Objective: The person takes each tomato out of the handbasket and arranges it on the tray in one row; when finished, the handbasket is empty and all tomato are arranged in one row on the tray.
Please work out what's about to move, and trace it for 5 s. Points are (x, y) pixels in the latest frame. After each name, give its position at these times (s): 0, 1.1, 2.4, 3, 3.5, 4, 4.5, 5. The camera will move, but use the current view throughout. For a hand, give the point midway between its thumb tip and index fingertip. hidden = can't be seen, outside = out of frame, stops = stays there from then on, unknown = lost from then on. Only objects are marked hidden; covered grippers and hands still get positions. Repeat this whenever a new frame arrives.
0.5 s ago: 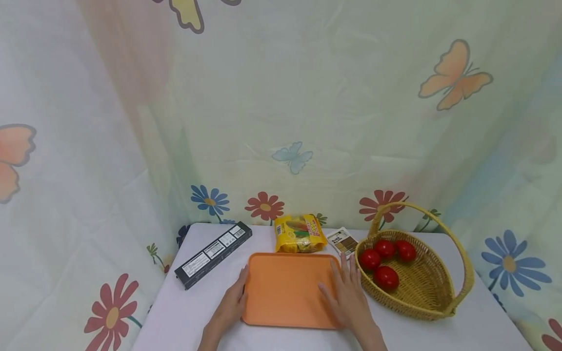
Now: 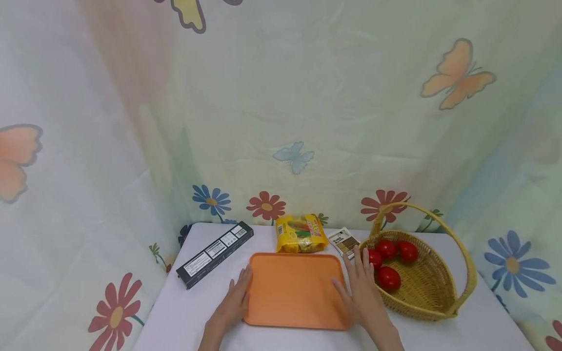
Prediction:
red tomato: (386, 250) (386, 250) (387, 252) (387, 254) (389, 251) (387, 244) (357, 246) (328, 256)
right hand: (350, 265) (392, 246) (396, 250) (396, 255) (396, 251) (394, 244) (364, 245) (337, 253)

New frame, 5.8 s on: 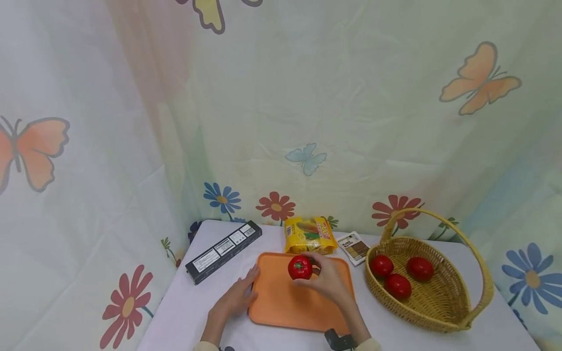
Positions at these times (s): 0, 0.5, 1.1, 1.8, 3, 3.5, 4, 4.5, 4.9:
red tomato: (300, 268) (284, 271) (272, 279) (269, 278) stops
right hand: (308, 266) (292, 269) (281, 276) (277, 276) (276, 274) (284, 270) (297, 260) (322, 245) (345, 232)

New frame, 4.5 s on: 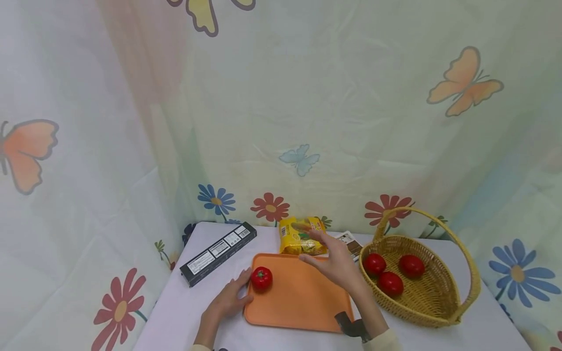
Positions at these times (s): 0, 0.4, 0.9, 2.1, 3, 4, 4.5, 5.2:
right hand: (316, 244) (339, 231) (370, 221) (386, 243) (384, 255) (385, 261) (385, 261) (391, 254)

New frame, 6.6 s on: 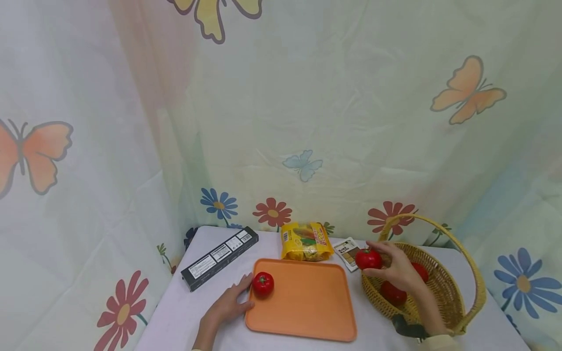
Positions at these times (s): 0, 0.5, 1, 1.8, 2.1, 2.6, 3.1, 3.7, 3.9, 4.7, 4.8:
red tomato: (369, 260) (354, 260) (343, 266) (321, 275) (310, 278) (296, 283) (290, 285) stops
right hand: (375, 257) (362, 259) (351, 263) (326, 272) (315, 277) (301, 281) (295, 285) stops

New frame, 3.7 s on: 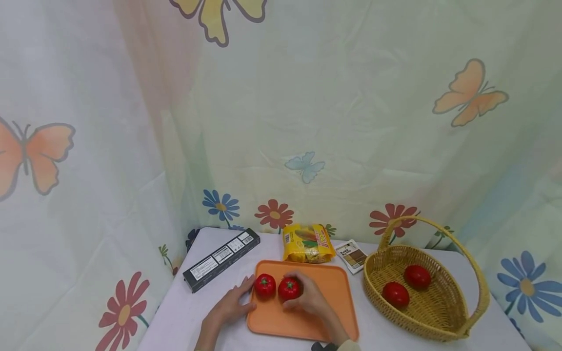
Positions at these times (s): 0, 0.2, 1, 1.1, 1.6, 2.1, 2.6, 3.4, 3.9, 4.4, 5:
right hand: (294, 289) (293, 288) (292, 288) (292, 288) (295, 282) (310, 264) (355, 256) (394, 261) (406, 257) (415, 261) (420, 267)

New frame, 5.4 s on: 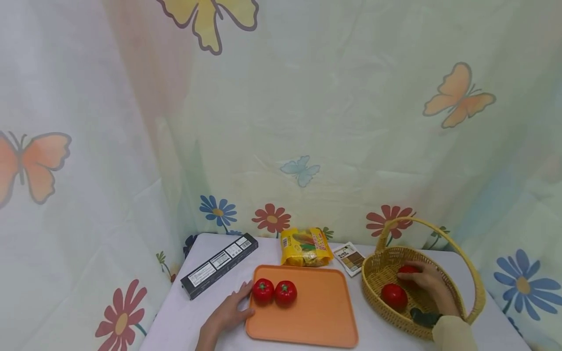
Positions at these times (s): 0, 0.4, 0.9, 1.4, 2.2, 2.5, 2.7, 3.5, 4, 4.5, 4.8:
red tomato: (410, 275) (408, 275) (409, 272) (410, 265) (394, 268) (380, 269) (370, 271) (335, 279) (329, 286) (321, 291) (318, 293)
right hand: (416, 269) (416, 272) (417, 269) (417, 259) (400, 258) (387, 262) (378, 265) (346, 272) (337, 279) (327, 285) (323, 287)

